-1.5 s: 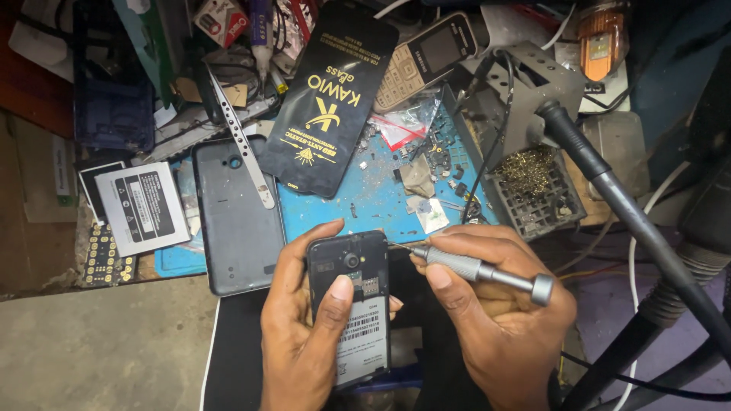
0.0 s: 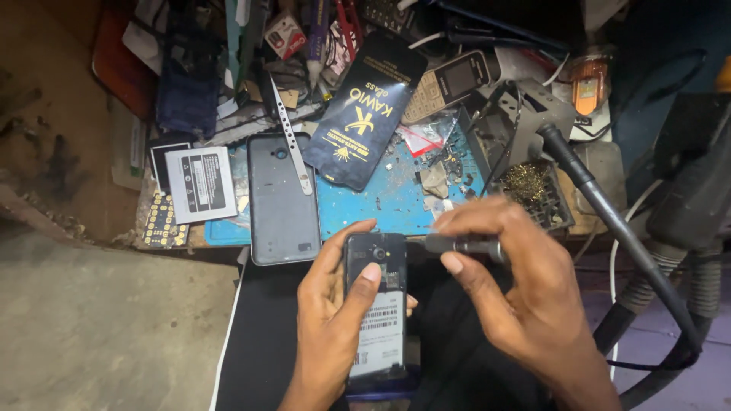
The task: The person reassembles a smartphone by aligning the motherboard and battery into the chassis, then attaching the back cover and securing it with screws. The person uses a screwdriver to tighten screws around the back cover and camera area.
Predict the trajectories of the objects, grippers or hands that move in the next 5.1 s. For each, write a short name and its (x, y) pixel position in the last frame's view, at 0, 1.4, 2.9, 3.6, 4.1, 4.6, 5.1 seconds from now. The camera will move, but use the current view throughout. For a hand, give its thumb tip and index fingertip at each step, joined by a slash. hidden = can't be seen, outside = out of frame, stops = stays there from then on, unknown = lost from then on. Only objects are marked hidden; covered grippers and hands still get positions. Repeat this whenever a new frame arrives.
black smartphone with open back and white label: (376, 306) (366, 297) (363, 286) stops
silver precision screwdriver: (459, 245) (441, 240) (411, 190) (408, 195) (408, 209) (418, 205) (410, 191)
left hand: (378, 267)/(372, 225) (322, 248)/(389, 247) (321, 237)/(392, 246) (317, 237)/(384, 242) (322, 239)/(392, 250) stops
right hand: (448, 253)/(461, 227) (436, 246)/(439, 229) (389, 196)/(393, 174) (403, 208)/(386, 186) (404, 219)/(393, 195) (388, 211)/(398, 194) (381, 206)/(396, 186)

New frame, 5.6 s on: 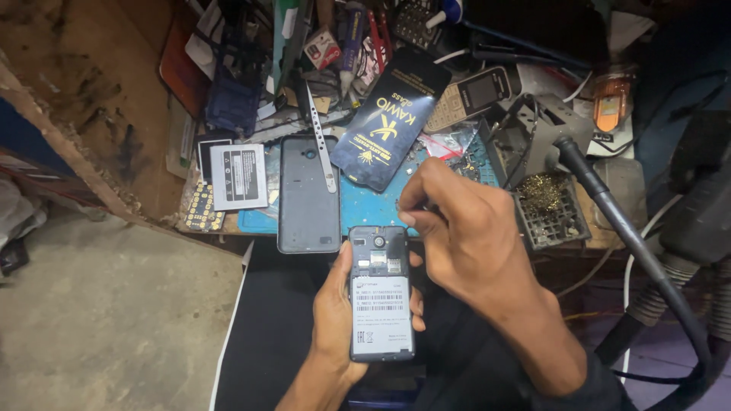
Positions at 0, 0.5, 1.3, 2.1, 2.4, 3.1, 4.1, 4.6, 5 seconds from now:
silver precision screwdriver: (428, 207) (436, 206) (444, 202) (441, 210) (448, 204) (456, 229) (467, 215) (448, 207) (457, 212)
right hand: (420, 216)/(419, 204) (430, 219)/(414, 202) (432, 210)/(430, 205) (434, 219)/(417, 208) (453, 216)/(430, 215) (430, 219)/(437, 217) (457, 218)/(450, 211) (440, 217)/(439, 197) (459, 218)/(446, 210)

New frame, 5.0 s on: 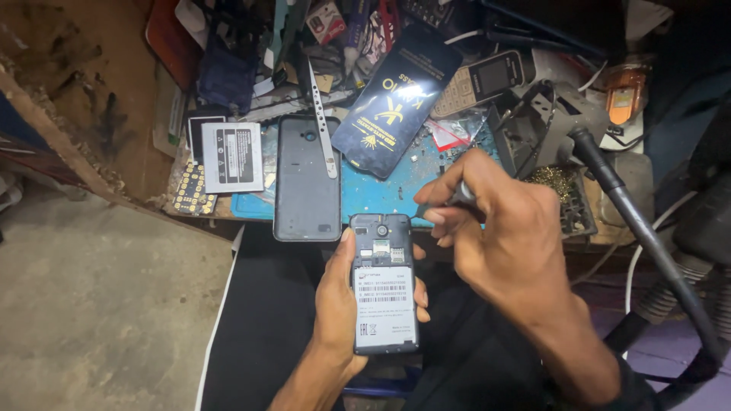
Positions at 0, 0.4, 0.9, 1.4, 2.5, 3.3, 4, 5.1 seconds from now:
black smartphone with open back and white label: (384, 283) (383, 280) (380, 293) (371, 292) (367, 291) (365, 291) (372, 291) (372, 293)
silver precision screwdriver: (456, 200) (493, 214) (522, 266) (503, 259) (484, 241) (492, 246) (475, 262) (457, 245)
left hand: (342, 232)/(409, 248) (344, 225)/(412, 248) (343, 243)/(395, 245) (383, 263)/(371, 224) (371, 257)/(366, 225) (373, 259)/(367, 227) (334, 246)/(379, 213) (347, 250)/(388, 219)
right hand: (456, 206)/(444, 198) (478, 198)/(496, 190) (517, 260)/(547, 255) (491, 259)/(517, 252) (473, 244)/(493, 239) (484, 248)/(507, 244) (476, 264)/(499, 251) (462, 241)/(478, 229)

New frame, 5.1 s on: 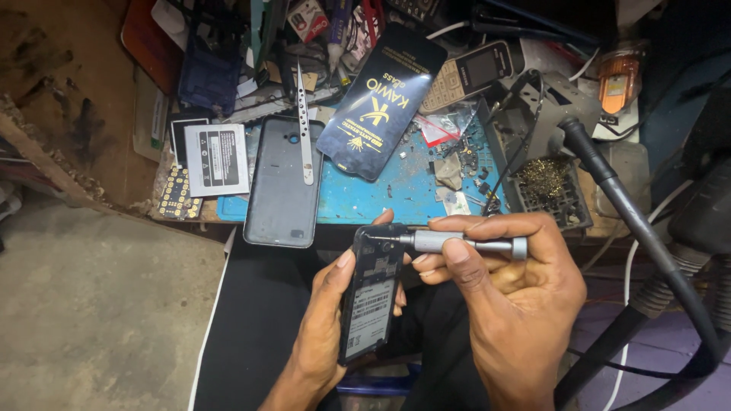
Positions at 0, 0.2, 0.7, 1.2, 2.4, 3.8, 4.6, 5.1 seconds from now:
silver precision screwdriver: (453, 243) (454, 244) (452, 244) (446, 245) (422, 229) (402, 211) (405, 223) (422, 225)
left hand: (345, 251)/(386, 219) (345, 254)/(383, 219) (343, 255)/(383, 223) (340, 252)/(383, 222) (343, 246)/(389, 245) (350, 236)/(400, 256) (354, 244)/(400, 268) (352, 238)/(401, 250)
right hand: (458, 240)/(475, 227) (457, 240)/(474, 227) (451, 239)/(472, 226) (441, 243)/(465, 229) (408, 237)/(415, 222) (383, 224)/(383, 208) (378, 226)/(384, 218) (414, 237)/(403, 218)

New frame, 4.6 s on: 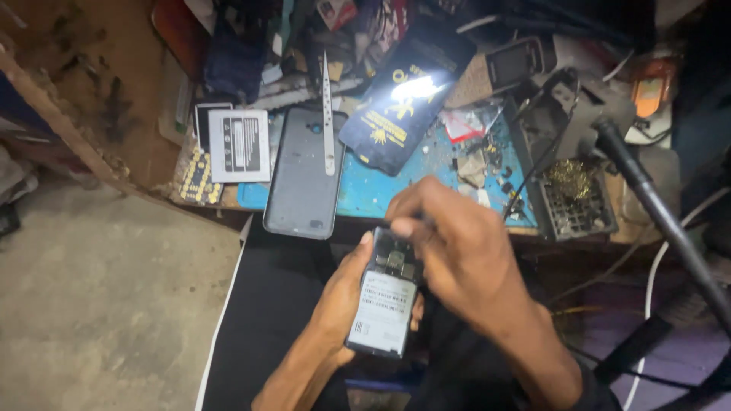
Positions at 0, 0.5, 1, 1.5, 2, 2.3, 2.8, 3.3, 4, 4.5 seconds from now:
silver precision screwdriver: (420, 218) (438, 221) (432, 209) (418, 214) (433, 203) (427, 213) (436, 203) (436, 212) (429, 210) (437, 213)
left hand: (365, 237)/(410, 263) (364, 231)/(413, 246) (369, 228)/(415, 246) (370, 229)/(413, 245) (370, 226)/(419, 246) (371, 228)/(413, 247) (372, 230)/(408, 242) (370, 227)/(414, 243) (373, 223)/(419, 246) (372, 227)/(411, 241)
right hand: (393, 220)/(399, 212) (429, 233)/(420, 213) (405, 219)/(417, 202) (388, 222)/(408, 209) (401, 212)/(424, 196) (391, 228)/(416, 212) (397, 213)/(423, 196) (431, 231)/(432, 212) (406, 213)/(418, 206) (417, 219)/(425, 209)

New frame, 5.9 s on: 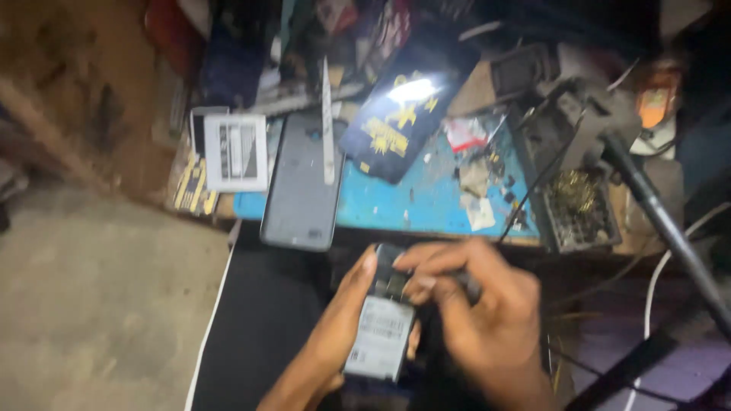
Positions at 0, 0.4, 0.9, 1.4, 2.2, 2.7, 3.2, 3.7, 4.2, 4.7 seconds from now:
black smartphone with open back and white label: (383, 316) (391, 289) (389, 280) (389, 284) (395, 283) (394, 285) stops
silver precision screwdriver: (457, 281) (457, 234) (455, 226) (437, 224) (473, 248) (551, 234) (506, 264) (501, 262) (499, 261) (487, 257)
left hand: (367, 262)/(396, 251) (370, 230)/(418, 249) (372, 218)/(426, 261) (370, 223)/(420, 248) (373, 224)/(426, 247) (367, 226)/(423, 256) (360, 229)/(418, 256) stops
right hand: (432, 272)/(423, 271) (439, 242)/(440, 223) (437, 237)/(425, 216) (439, 228)/(432, 219) (437, 208)/(462, 230) (525, 223)/(553, 211) (494, 265)/(508, 263) (490, 263)/(505, 261) (484, 262)/(500, 257) (491, 274)/(470, 251)

